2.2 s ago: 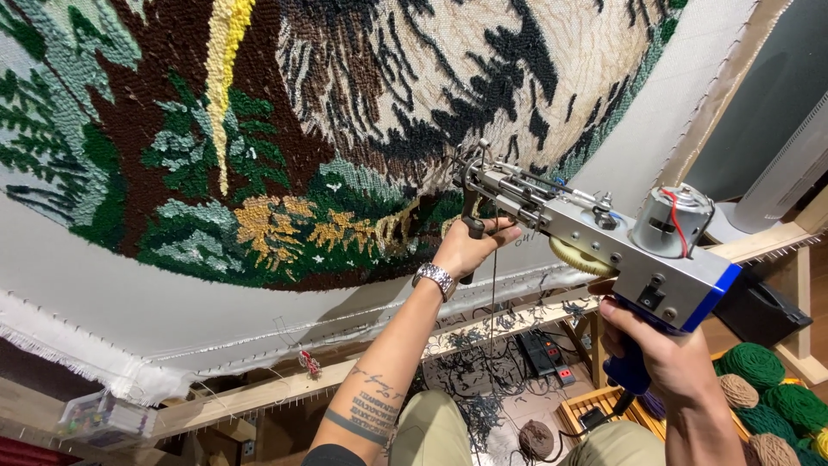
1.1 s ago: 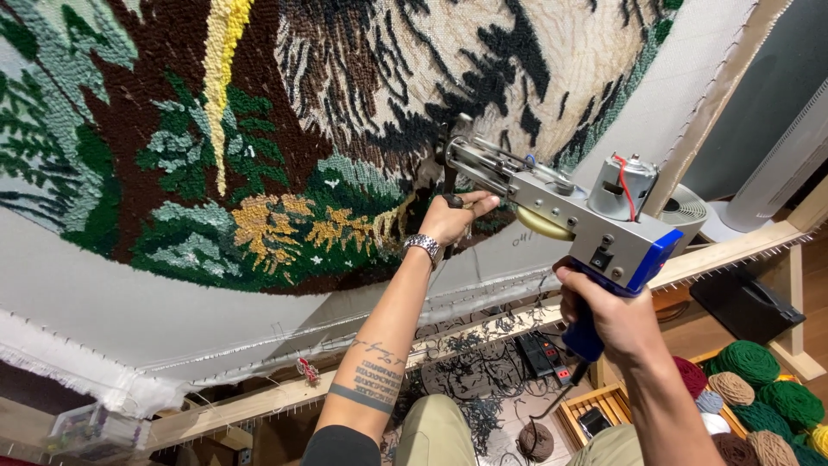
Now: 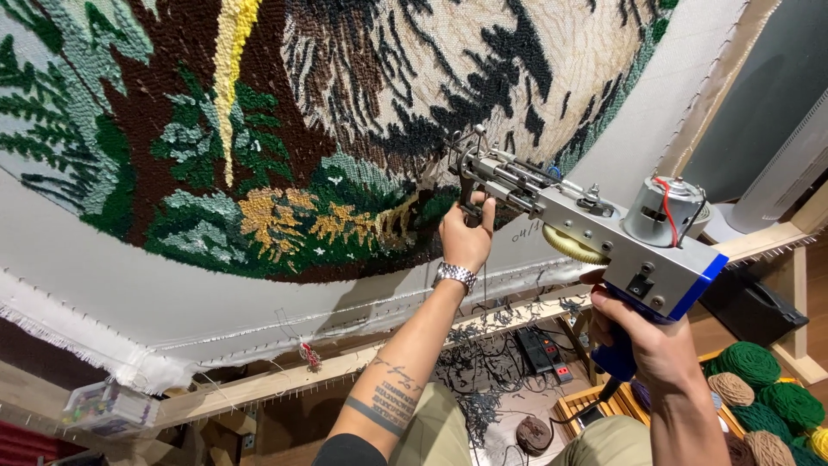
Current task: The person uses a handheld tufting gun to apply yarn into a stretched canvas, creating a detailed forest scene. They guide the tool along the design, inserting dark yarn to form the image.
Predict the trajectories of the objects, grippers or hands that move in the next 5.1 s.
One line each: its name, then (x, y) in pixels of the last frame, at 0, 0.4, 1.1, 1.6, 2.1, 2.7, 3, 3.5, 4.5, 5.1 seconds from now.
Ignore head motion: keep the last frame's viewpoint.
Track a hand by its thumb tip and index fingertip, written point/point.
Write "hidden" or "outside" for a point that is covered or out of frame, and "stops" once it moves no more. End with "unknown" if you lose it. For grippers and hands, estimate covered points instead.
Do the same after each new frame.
silver and blue tufting gun: (602, 238) (631, 236) (632, 248) (631, 249) (620, 251) (616, 247) (607, 235) (567, 215) (585, 217) (583, 213)
left hand: (491, 198)/(482, 203) (503, 190)/(502, 206) (449, 154)/(451, 155) (472, 209)/(475, 202) (510, 249)/(519, 225) (514, 233)/(520, 236) (508, 220)/(514, 224) (495, 199)/(487, 200) (495, 229)/(499, 230) (507, 210)/(493, 199)
right hand: (594, 300)/(608, 305) (622, 310)/(627, 338) (632, 329)/(642, 353) (631, 332)/(636, 351) (627, 332)/(640, 342) (622, 325)/(633, 331) (613, 310)/(625, 316) (567, 287)/(570, 293) (585, 296)/(587, 292) (585, 298)/(581, 287)

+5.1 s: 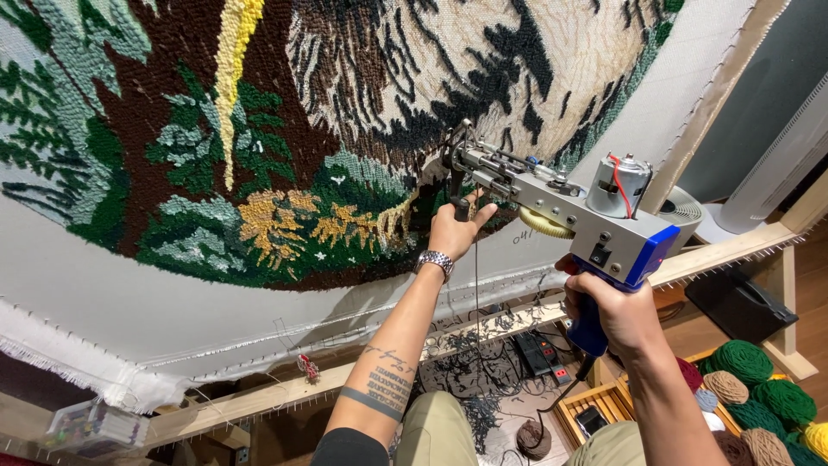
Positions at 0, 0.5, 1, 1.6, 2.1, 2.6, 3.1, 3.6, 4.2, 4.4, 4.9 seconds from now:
silver and blue tufting gun: (567, 210) (570, 204) (585, 230) (635, 245) (603, 241) (591, 230) (558, 214) (562, 210) (581, 219) (602, 234) (643, 242)
left hand: (494, 209)/(480, 198) (496, 196)/(481, 184) (492, 202)/(473, 194) (519, 221)/(508, 238) (501, 240)/(508, 240) (507, 228)/(500, 222) (495, 203)/(483, 196) (500, 199)/(481, 193) (503, 200)/(498, 203) (502, 205)/(502, 234) (523, 213)/(526, 224)
right hand: (571, 292)/(567, 281) (576, 288)/(574, 286) (580, 285)/(598, 288) (634, 307)/(645, 297) (603, 302)/(615, 307) (589, 292)/(599, 296) (560, 277)/(566, 287) (567, 274)/(573, 293) (583, 283)/(591, 277) (605, 295)/(614, 294) (646, 307)/(638, 289)

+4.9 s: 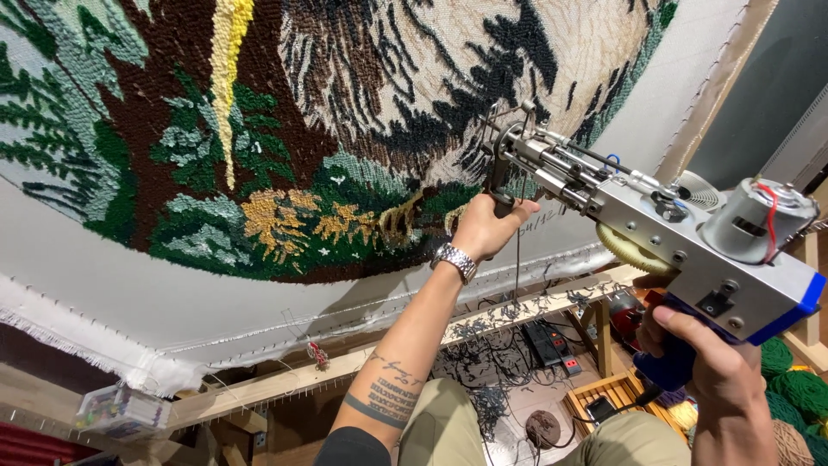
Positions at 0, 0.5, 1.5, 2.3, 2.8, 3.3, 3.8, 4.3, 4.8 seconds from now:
silver and blue tufting gun: (660, 238) (619, 233) (581, 211) (645, 245) (631, 234) (588, 208) (594, 201) (605, 213) (660, 230)
left hand: (532, 207)/(535, 218) (526, 216)/(517, 207) (511, 194)/(494, 186) (532, 208)/(539, 213) (541, 217)/(533, 217) (518, 196)/(506, 189) (522, 188)/(508, 182) (523, 189)/(513, 179) (550, 195)/(546, 194)
right hand: (662, 308)/(654, 288) (622, 301)/(632, 304) (575, 275)/(577, 283) (645, 323)/(654, 305) (632, 305)/(637, 310) (581, 270)/(586, 281) (586, 272)/(583, 268) (600, 276)/(608, 280) (658, 305)/(661, 306)

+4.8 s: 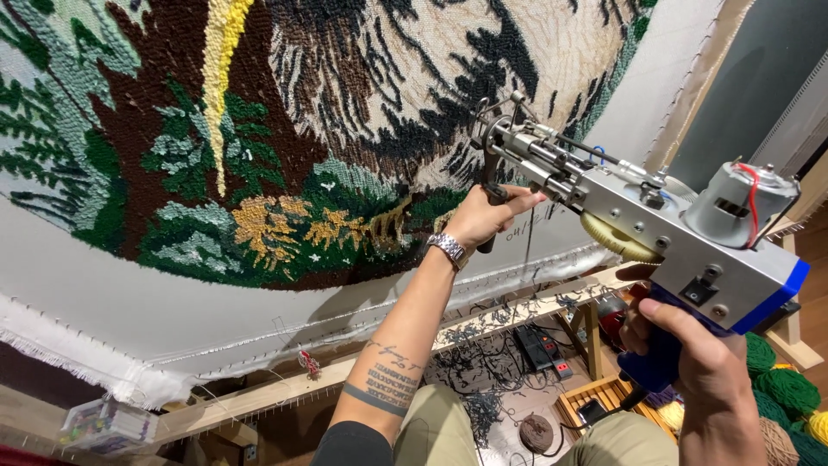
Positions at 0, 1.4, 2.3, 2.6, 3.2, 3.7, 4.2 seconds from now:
silver and blue tufting gun: (644, 229) (578, 205) (602, 220) (616, 225) (645, 229) (662, 225) (650, 224)
left hand: (538, 197)/(535, 196) (505, 194)/(493, 191) (520, 199)/(514, 195) (520, 206)/(498, 203) (534, 194)/(537, 203) (454, 141)/(464, 147) (482, 198)/(478, 199)
right hand: (644, 302)/(647, 302) (572, 270)/(569, 266) (597, 283)/(615, 283) (609, 289)/(622, 293) (643, 299)/(645, 312) (655, 293)/(668, 296) (647, 293)/(655, 317)

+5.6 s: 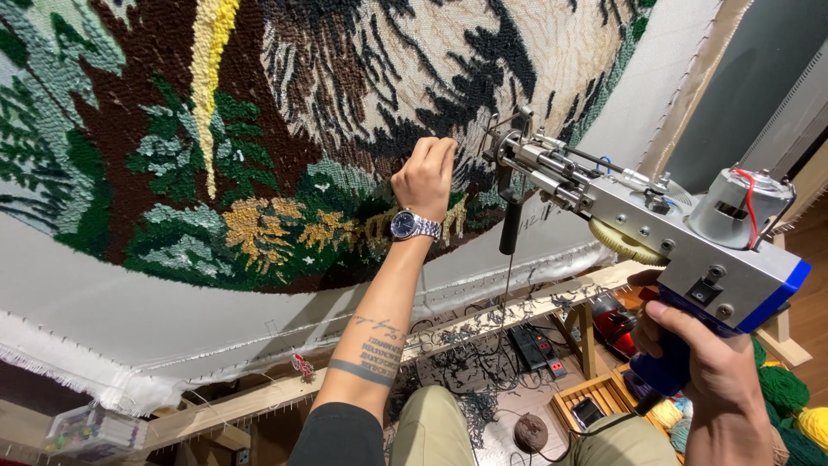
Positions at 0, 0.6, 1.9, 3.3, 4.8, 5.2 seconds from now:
silver and blue tufting gun: (649, 230) (637, 234) (634, 227) (582, 207) (668, 228) (691, 226)
left hand: (457, 147)/(452, 146) (462, 173)/(460, 177) (523, 246)/(523, 254) (505, 188)/(499, 186) (542, 194)/(543, 192) (552, 211)/(543, 219)
right hand: (651, 304)/(666, 300) (646, 308)/(656, 297) (645, 305)/(658, 298) (576, 267)/(587, 277) (661, 304)/(673, 306) (682, 309)/(664, 320)

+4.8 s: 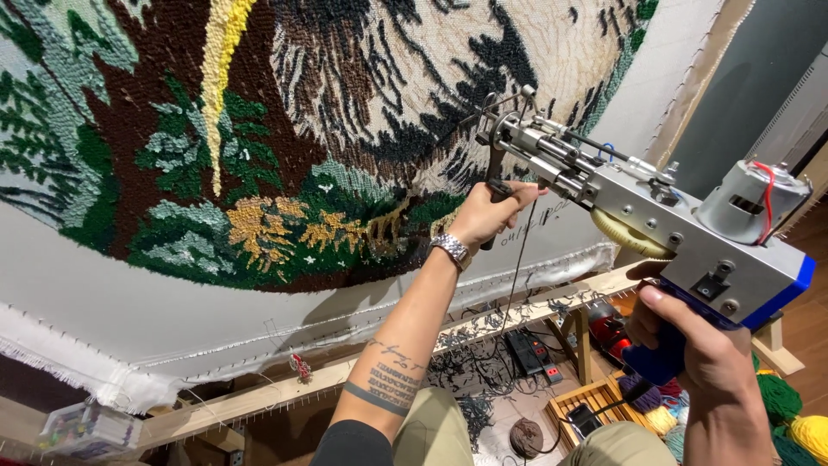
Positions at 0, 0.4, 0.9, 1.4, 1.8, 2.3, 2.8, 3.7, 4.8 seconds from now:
silver and blue tufting gun: (655, 223) (676, 221) (637, 220) (622, 216) (594, 202) (576, 198) (585, 192) (674, 216) (662, 233)
left hand: (537, 191)/(538, 189) (546, 206)/(538, 215) (536, 216)/(536, 225) (525, 229)/(508, 238) (526, 198)/(516, 190) (520, 197)/(503, 186) (521, 183)/(503, 175) (551, 191)/(554, 192) (479, 189)/(478, 189)
right hand: (647, 293)/(658, 296) (667, 299)/(650, 310) (638, 292)/(647, 289) (624, 282)/(634, 275) (591, 268)/(592, 258) (575, 267)/(585, 292) (583, 259)/(588, 267) (686, 290)/(690, 268) (655, 293)/(662, 317)

